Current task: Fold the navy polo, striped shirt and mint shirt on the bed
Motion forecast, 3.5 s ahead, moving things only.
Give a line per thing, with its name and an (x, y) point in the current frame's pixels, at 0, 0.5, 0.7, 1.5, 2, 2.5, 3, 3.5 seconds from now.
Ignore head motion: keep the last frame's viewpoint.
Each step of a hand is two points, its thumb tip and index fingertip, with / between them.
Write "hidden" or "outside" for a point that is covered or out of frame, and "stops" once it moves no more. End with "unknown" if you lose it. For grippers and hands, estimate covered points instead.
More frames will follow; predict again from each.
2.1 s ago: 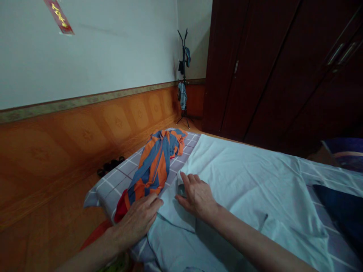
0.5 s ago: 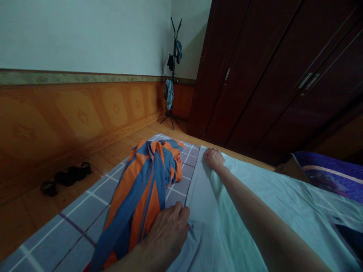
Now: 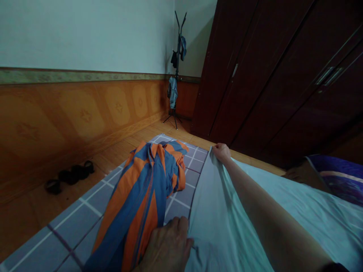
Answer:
mint T-shirt: (250, 230) (247, 237) (246, 238) outside outside outside outside outside
left hand: (184, 239)/(186, 232) (182, 242)/(185, 240) (180, 246)/(186, 241) (179, 233)/(185, 226) outside outside outside outside/(200, 254)
right hand: (210, 148)/(213, 146) (206, 148)/(207, 147) (208, 148)/(210, 146) (225, 192)/(225, 176) outside outside (206, 250)/(204, 245) (218, 258)/(209, 240)

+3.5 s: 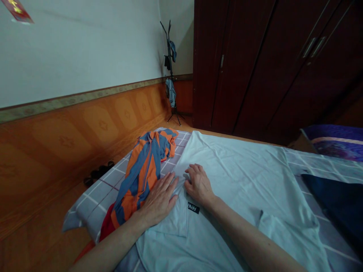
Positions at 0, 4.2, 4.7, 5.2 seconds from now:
mint T-shirt: (233, 193) (224, 213) (229, 211) (236, 209)
left hand: (176, 196)/(179, 179) (149, 241)/(171, 240) unknown
right hand: (189, 180)/(185, 175) outside unknown

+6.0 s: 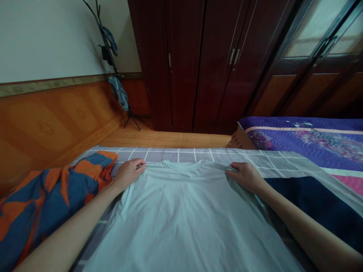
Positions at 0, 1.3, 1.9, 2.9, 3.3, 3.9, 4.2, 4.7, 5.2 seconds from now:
mint T-shirt: (184, 212) outside outside outside stops
left hand: (146, 165)/(146, 166) outside (172, 209)/(176, 208) (166, 217)/(165, 186) (173, 223)/(176, 196) unknown
right hand: (228, 170)/(229, 172) outside (208, 207)/(202, 200) (213, 201)/(216, 179) (204, 238)/(195, 202) (210, 213)/(210, 185) (214, 205)/(216, 180) (217, 218)/(220, 190) (213, 238)/(214, 202)

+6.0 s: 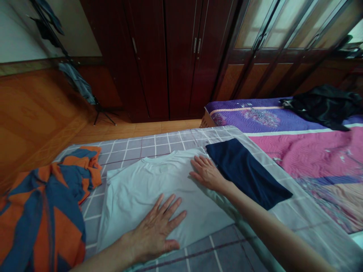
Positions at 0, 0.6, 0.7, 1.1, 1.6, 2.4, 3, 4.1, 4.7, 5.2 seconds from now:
left hand: (178, 248)/(187, 213) outside/(188, 230) outside/(186, 230) (153, 267)/(157, 218) (144, 242)/(145, 206) (157, 249)/(161, 212) (185, 233)/(187, 196) (159, 187)/(159, 170) (153, 203)/(152, 178) (143, 245)/(145, 208)
right hand: (192, 174)/(191, 162) (193, 213)/(186, 192) (194, 216)/(187, 193) (191, 222)/(184, 196) (187, 238)/(176, 211) (192, 216)/(184, 194) (188, 180)/(184, 166) (185, 218)/(176, 196) (193, 217)/(187, 195) (220, 209)/(219, 189)

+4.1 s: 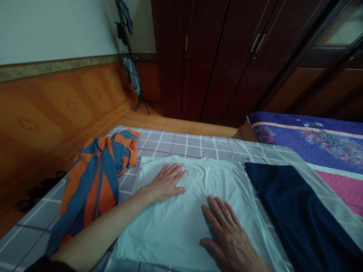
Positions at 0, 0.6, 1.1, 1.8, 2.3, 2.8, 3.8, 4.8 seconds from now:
mint T-shirt: (190, 208) (190, 208) (190, 208) (175, 207) (164, 206) (167, 199) (166, 195) (164, 200)
left hand: (184, 190)/(187, 172) (177, 204)/(181, 178) (162, 242)/(170, 207) (124, 182)/(135, 179) (128, 182)/(138, 181) (140, 194)/(141, 177) (123, 231)/(127, 209) (111, 240)/(107, 250)
right hand: (206, 236)/(201, 208) (217, 241)/(216, 212) (254, 248)/(258, 224) unknown

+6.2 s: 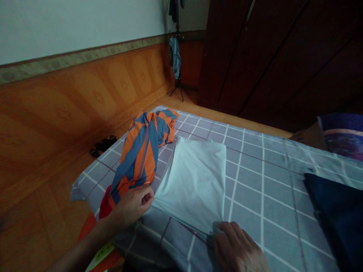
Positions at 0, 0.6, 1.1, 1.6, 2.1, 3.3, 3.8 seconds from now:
left hand: (151, 197)/(150, 202) (178, 153)/(175, 155) (179, 149)/(180, 150) (182, 147)/(181, 150) (185, 147)/(183, 148) (180, 141)/(179, 145) (178, 149)/(175, 152)
right hand: (223, 240)/(218, 249) (222, 151)/(226, 153) (224, 151)/(225, 147) (225, 152)/(223, 154) (223, 151)/(221, 149) (227, 147)/(225, 149) (227, 147)/(225, 149)

